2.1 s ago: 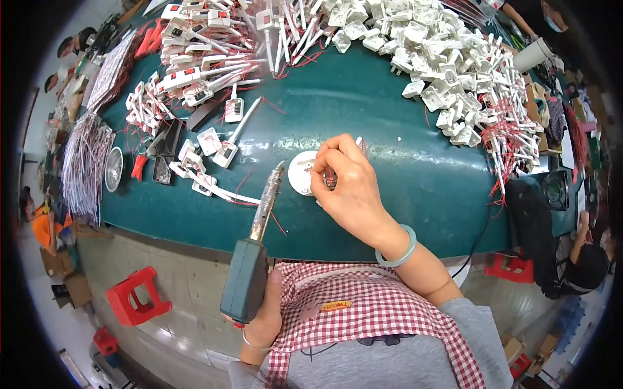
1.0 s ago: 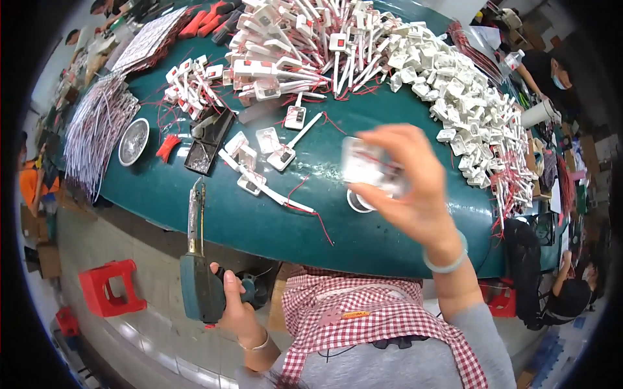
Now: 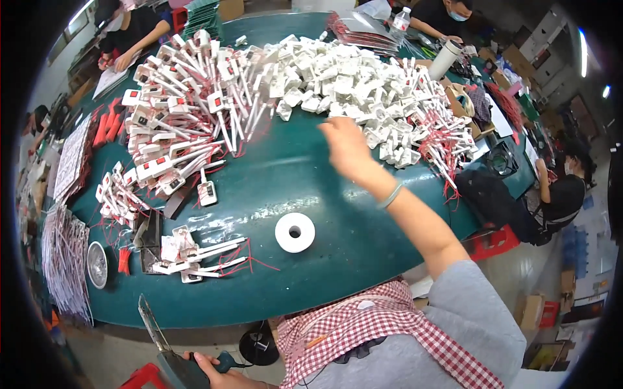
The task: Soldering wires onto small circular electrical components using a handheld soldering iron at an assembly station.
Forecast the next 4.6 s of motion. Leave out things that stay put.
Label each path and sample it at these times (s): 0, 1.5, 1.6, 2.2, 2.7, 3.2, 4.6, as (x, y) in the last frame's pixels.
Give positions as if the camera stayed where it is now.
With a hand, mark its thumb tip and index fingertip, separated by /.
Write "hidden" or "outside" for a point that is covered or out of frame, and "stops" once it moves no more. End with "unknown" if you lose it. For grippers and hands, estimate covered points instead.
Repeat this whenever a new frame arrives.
green soldering iron: (173, 362) (198, 347) (198, 346) (196, 336) (258, 250) (283, 252) (247, 257)
white switch housing with tube and red wires: (206, 193) (206, 193) (206, 193) (201, 142) (313, 251) (328, 266) (319, 272)
left hand: (193, 353)/(186, 353) (218, 341)/(204, 338) (217, 342)/(203, 340) (218, 335)/(206, 331) (292, 267)/(266, 253) (316, 265)/(298, 255) (277, 264)/(258, 254)
right hand: (329, 146)/(319, 134) (309, 244)/(291, 226) (280, 213)/(263, 201) (215, 164)/(205, 150) (336, 243)/(325, 229) (322, 263)/(313, 254) (301, 264)/(299, 258)

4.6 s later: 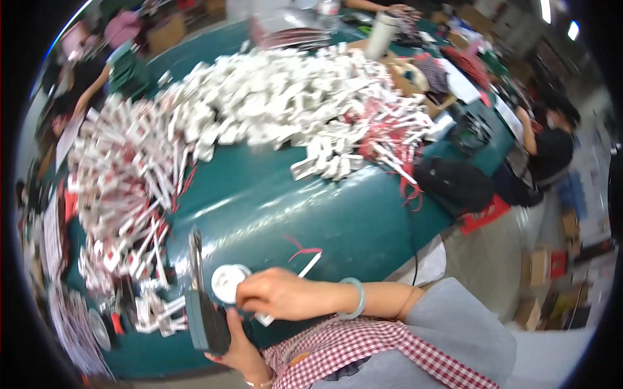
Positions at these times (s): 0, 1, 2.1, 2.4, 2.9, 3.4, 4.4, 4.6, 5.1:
green soldering iron: (202, 306) (187, 289) (219, 317) (222, 332) (241, 354) (244, 352) (247, 348) (246, 346) (240, 355)
white switch housing with tube and red wires: (268, 313) (248, 296) (260, 286) (260, 288) (260, 289) stops
left hand: (230, 308)/(212, 301) (221, 290)/(199, 292) (242, 323)/(220, 312) (243, 334)/(233, 332) (261, 357)/(247, 356) (263, 355)/(249, 352) (264, 353)/(254, 351) (264, 353)/(252, 350) (260, 360)/(248, 356)
right hand: (250, 308)/(247, 301) (240, 281)/(246, 281) (246, 276)/(249, 272) (247, 271)/(249, 266) stops

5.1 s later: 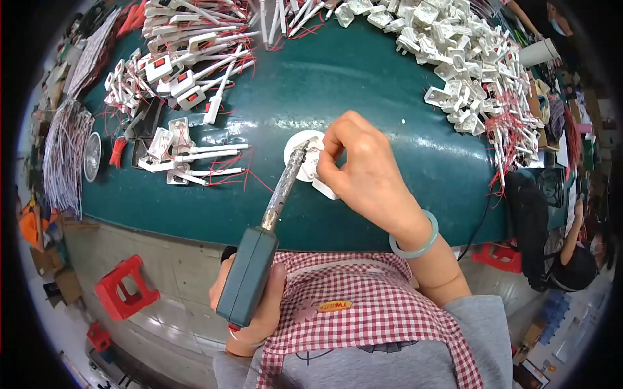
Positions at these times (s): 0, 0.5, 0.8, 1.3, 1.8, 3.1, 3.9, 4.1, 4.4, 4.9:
green soldering iron: (255, 251) (269, 243) (268, 242) (243, 221) (286, 157) (261, 135) (251, 246) (253, 248) (257, 247) (263, 251)
white switch housing with tube and red wires: (328, 186) (328, 185) (328, 185) (328, 184) (331, 185) (319, 194) (319, 190) (317, 191) stops
left hand: (276, 268)/(264, 257) (282, 263)/(272, 254) (282, 260)/(269, 252) (279, 239)/(255, 214) (318, 185)/(297, 167) (298, 164)/(277, 145) (275, 262)/(258, 254) (277, 264)/(262, 259) (280, 265)/(264, 258) (286, 268)/(270, 261)
right hand: (326, 152)/(335, 151) (327, 152)/(335, 150) (328, 152)/(335, 149) (329, 151)/(336, 150) (327, 152)/(335, 149) (318, 167)/(325, 162) (317, 158)/(322, 157) stops

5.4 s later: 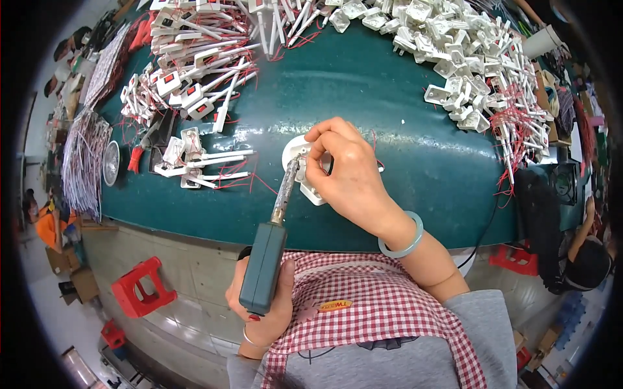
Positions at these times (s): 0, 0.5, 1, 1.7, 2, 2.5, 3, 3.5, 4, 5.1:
green soldering iron: (268, 245) (261, 254) (249, 255) (223, 263) (213, 258) (194, 278) (182, 288) (182, 285) (181, 280) (183, 259)
white plastic base plate: (303, 162) (303, 162) (303, 162) (303, 162) (303, 162) (291, 168) (172, 155) hidden hidden hidden
white switch housing with tube and red wires: (314, 192) (315, 191) (316, 190) (328, 190) (330, 187) (302, 141) (178, 139) (184, 160) stops
bunch of white switch housings: hidden hidden (196, 100) (196, 100) (196, 100) (196, 100) (196, 100) (196, 100) (211, 93) (268, 21)
left hand: (288, 262)/(273, 257) (286, 271)/(267, 263) (272, 269)/(248, 255) (246, 268)/(231, 256) (236, 262)/(224, 252) (213, 275)/(202, 267) (198, 282)/(188, 277) (199, 280)/(191, 275) (199, 276)/(191, 273) (197, 257)/(190, 252)
right hand: (314, 157)/(319, 162) (314, 157)/(318, 158) (315, 158)/(320, 161) (364, 160)/(356, 147) (365, 186)/(357, 173) (358, 179)/(349, 169) (223, 172)/(214, 153) (226, 160)/(213, 137) (241, 81)/(225, 69) (260, 50)/(283, 35)

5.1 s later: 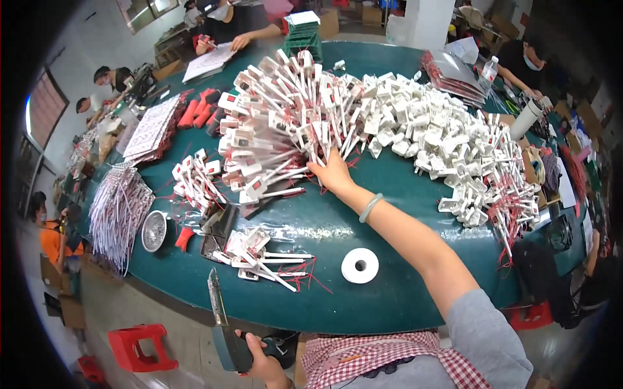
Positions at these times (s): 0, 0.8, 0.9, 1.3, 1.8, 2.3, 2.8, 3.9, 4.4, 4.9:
green soldering iron: (227, 336) (209, 331) (211, 334) (227, 336) (234, 343) (222, 356) (238, 346) (346, 301) (361, 294) (325, 264)
white plastic base plate: hidden hidden hidden (389, 230) (360, 262) stops
white switch housing with tube and red wires: hidden (357, 142) (357, 142) (357, 142) (357, 142) (354, 141) (435, 135) (388, 314) (394, 302) (398, 274)
left hand: (243, 336)/(234, 331) (230, 336)/(219, 329) (234, 339)/(222, 331) (253, 347)/(234, 334) (260, 354)/(238, 341) (250, 355)/(227, 350) (267, 344)/(248, 337) (373, 313)/(359, 300) (384, 307)/(375, 300) (349, 278)/(333, 271)
right hand: (308, 164)/(326, 151) (423, 171)/(422, 161) (423, 172)/(423, 164) (389, 240)/(395, 234) (355, 272)/(357, 262) (340, 162)/(340, 157) (419, 169)/(414, 165) (391, 302)/(388, 295) (389, 294)/(389, 287) (388, 263)/(387, 261)

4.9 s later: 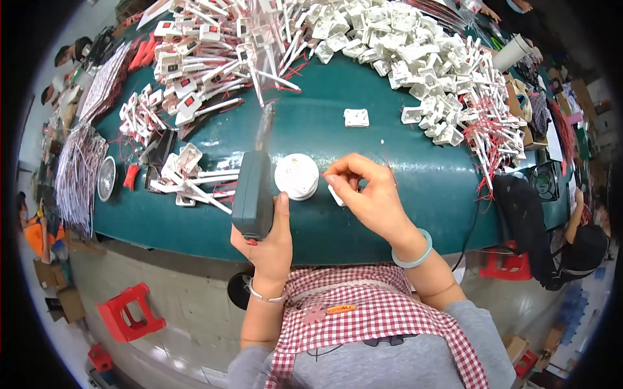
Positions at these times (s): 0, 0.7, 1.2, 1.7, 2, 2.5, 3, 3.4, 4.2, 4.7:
green soldering iron: (255, 182) (254, 162) (254, 167) (238, 233) (245, 217) (270, 182) (273, 180) (272, 178) (270, 178) (245, 226)
white switch housing with tube and red wires: (342, 192) (330, 181) (332, 181) (322, 186) (325, 183) (325, 197) (327, 194) (325, 192) (315, 198) (320, 193)
left hand: (285, 198)/(265, 190) (275, 181)/(256, 171) (280, 187)/(259, 175) (261, 250)/(237, 231) (271, 236)/(248, 217) (290, 199)/(275, 189) (291, 199)/(275, 189) (290, 196)/(274, 185) (290, 195)/(275, 187) (267, 241)/(248, 227)
right hand: (330, 179)/(330, 177) (305, 177)/(311, 175) (313, 176)/(318, 173) (308, 178)/(313, 175) (310, 175)/(313, 173) (313, 186)/(319, 184) (312, 188)/(317, 185) (309, 186)/(313, 184) (312, 176)/(317, 172) (309, 177)/(313, 175)

